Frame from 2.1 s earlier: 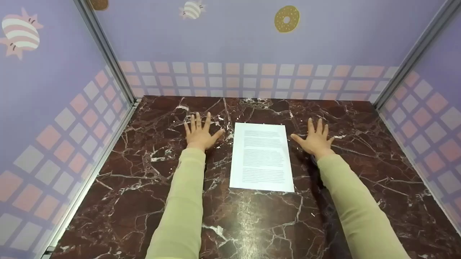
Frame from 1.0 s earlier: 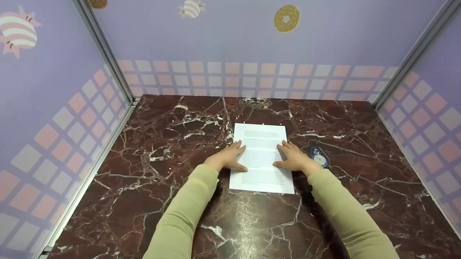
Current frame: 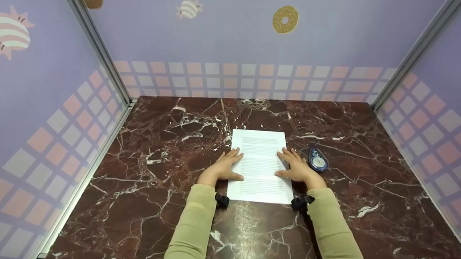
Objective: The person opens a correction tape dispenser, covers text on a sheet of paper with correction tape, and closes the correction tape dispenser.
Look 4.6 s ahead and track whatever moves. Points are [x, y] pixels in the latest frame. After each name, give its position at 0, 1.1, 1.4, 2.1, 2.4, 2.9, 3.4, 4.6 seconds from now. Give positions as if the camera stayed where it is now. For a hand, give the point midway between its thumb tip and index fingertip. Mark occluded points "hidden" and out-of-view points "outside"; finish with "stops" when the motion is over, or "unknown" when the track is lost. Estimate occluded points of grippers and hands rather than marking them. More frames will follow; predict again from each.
blue correction tape dispenser: [318, 160] [318, 160] [315, 153] [316, 154] [313, 153] [302, 150] [285, 150] [267, 159]
small dark dispenser cap: [312, 147] [312, 147] [312, 147] [313, 148] [309, 145] [297, 142] [277, 141] [256, 153]
right hand: [274, 159] [305, 141] [312, 146] [312, 153] [310, 152] [299, 146] [283, 147] [261, 156]

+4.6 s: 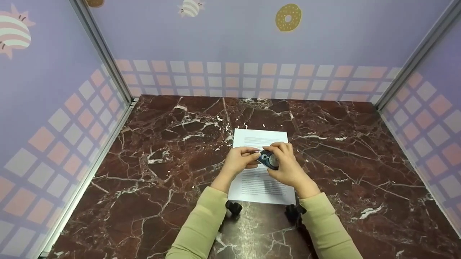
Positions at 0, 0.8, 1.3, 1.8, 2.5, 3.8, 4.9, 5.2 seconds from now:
blue correction tape dispenser: [269, 160] [271, 161] [272, 162] [271, 162] [274, 158] [283, 155] stops
small dark dispenser cap: [258, 153] [256, 155] [257, 154] [256, 154] hidden [208, 150] stops
left hand: [257, 150] [258, 153] [257, 152] [257, 152] [246, 146] [211, 143] [208, 147] [207, 140]
right hand: [263, 156] [261, 156] [261, 156] [261, 156] [267, 154] [275, 148] stops

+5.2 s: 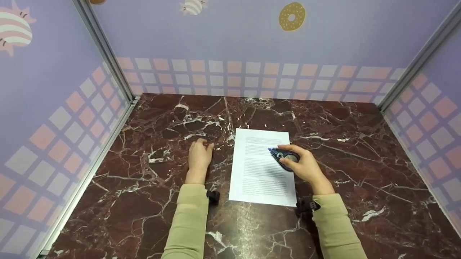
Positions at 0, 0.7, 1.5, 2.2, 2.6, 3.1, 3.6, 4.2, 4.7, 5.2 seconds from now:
blue correction tape dispenser: [285, 157] [283, 155] [265, 152] [255, 156] stops
left hand: [208, 140] [241, 156] [241, 162] unknown
right hand: [277, 150] [274, 149] [256, 150] [249, 154] [248, 154] [248, 154] [249, 155] [250, 155] stops

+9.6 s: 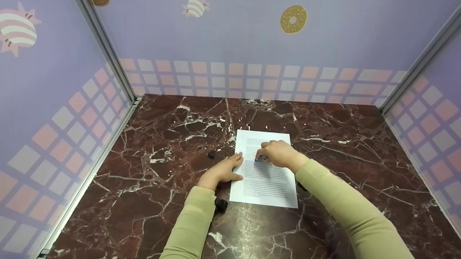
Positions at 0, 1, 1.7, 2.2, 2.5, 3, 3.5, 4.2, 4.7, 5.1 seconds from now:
blue correction tape dispenser: [262, 158] [267, 158] [269, 158] [271, 158] [272, 158] [274, 157] [276, 158] [277, 158] [279, 158] [281, 158]
right hand: [260, 157] [264, 157] [266, 157] [268, 158] [269, 157] [271, 157] [273, 157] [275, 158] stops

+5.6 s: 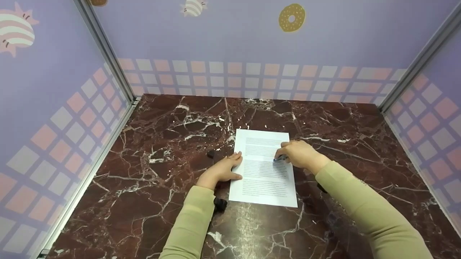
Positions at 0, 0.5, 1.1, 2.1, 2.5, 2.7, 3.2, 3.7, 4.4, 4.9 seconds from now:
blue correction tape dispenser: [282, 157] [284, 158] [285, 158] [287, 158] [289, 158] [289, 158] [290, 158] [291, 157] [285, 155] [271, 154]
right hand: [279, 158] [281, 158] [283, 157] [285, 158] [287, 158] [287, 158] [288, 157] [288, 157] [280, 155] [266, 154]

